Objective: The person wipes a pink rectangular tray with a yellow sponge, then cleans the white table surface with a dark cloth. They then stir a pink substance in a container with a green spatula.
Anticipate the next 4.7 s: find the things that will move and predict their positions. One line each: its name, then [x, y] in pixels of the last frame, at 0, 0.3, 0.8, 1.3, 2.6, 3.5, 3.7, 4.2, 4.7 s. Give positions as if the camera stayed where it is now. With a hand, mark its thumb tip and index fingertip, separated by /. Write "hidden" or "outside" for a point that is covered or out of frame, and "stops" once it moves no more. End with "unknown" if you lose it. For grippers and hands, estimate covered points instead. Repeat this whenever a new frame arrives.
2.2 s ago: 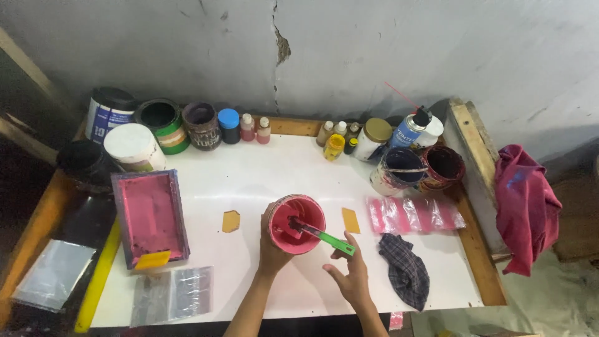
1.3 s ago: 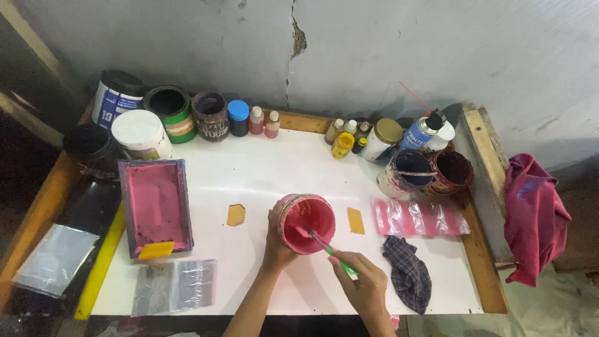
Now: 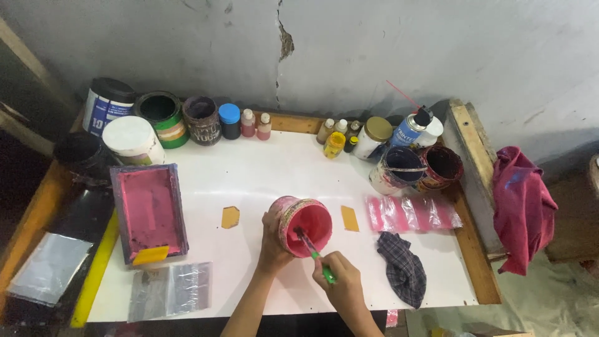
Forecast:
green-handled spatula: [315, 255] [322, 245] [322, 251] [337, 249] [322, 255] [308, 249] [304, 249] [314, 247] [321, 253]
left hand: [315, 246]/[284, 214] [316, 243]/[283, 211] [314, 245]/[288, 218] [320, 241]/[296, 207] [311, 246]/[277, 218] [309, 249]/[283, 211] [312, 244]/[296, 211] stops
right hand: [315, 263]/[322, 268] [323, 255]/[327, 258] [328, 249]/[329, 263] [341, 258]/[338, 245] [322, 265]/[320, 253] [306, 261]/[303, 243] [307, 271]/[297, 238] [318, 268]/[312, 253] [327, 264]/[330, 245]

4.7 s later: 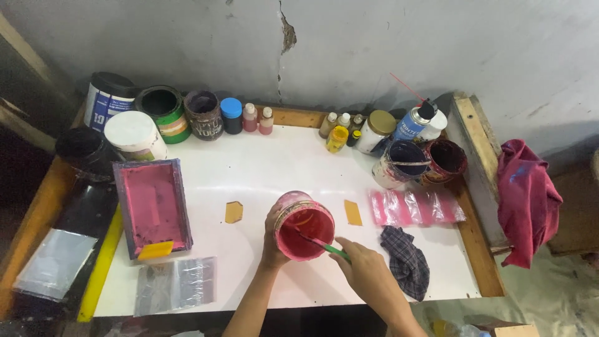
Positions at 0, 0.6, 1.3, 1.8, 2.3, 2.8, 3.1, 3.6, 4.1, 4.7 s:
green-handled spatula: [326, 246] [323, 253] [323, 252] [314, 253] [322, 251] [313, 241] [321, 233] [314, 245] [312, 247] [318, 238]
left hand: [314, 235]/[299, 207] [308, 234]/[279, 214] [317, 243]/[290, 211] [321, 236]/[306, 203] [318, 250]/[295, 213] [321, 242]/[303, 204] [324, 244]/[307, 204] [323, 232]/[306, 201] [317, 236]/[287, 211] [322, 238]/[303, 203]
right hand: [331, 258]/[334, 239] [331, 265]/[335, 274] [325, 261]/[331, 267] [337, 271]/[317, 256] [322, 260]/[324, 257] [327, 257]/[308, 230] [333, 249]/[322, 229] [314, 259]/[321, 260] [311, 261]/[319, 263] [332, 254]/[314, 234]

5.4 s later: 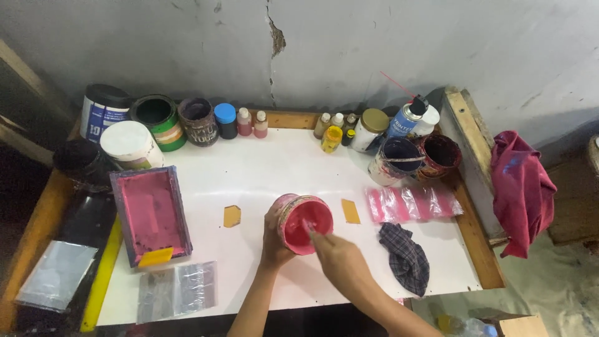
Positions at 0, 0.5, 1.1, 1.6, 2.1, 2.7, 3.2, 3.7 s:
pink paint container: [303, 223] [301, 222] [298, 217] [296, 178] [292, 133] stops
green-handled spatula: [312, 233] [313, 248] [328, 227] [323, 175] [316, 133] stops
left hand: [320, 241]/[300, 204] [316, 240]/[282, 208] [315, 237]/[283, 199] [320, 191]/[292, 160] [300, 151]/[282, 143] [298, 219]/[297, 220] [200, 241]/[199, 231] [118, 244]/[125, 237]
right hand: [317, 244]/[317, 244] [316, 261]/[317, 253] [335, 226]/[344, 200] [352, 227]/[357, 217] [324, 239]/[325, 231] [320, 238]/[321, 230] [247, 242]/[246, 234] [185, 240]/[188, 225]

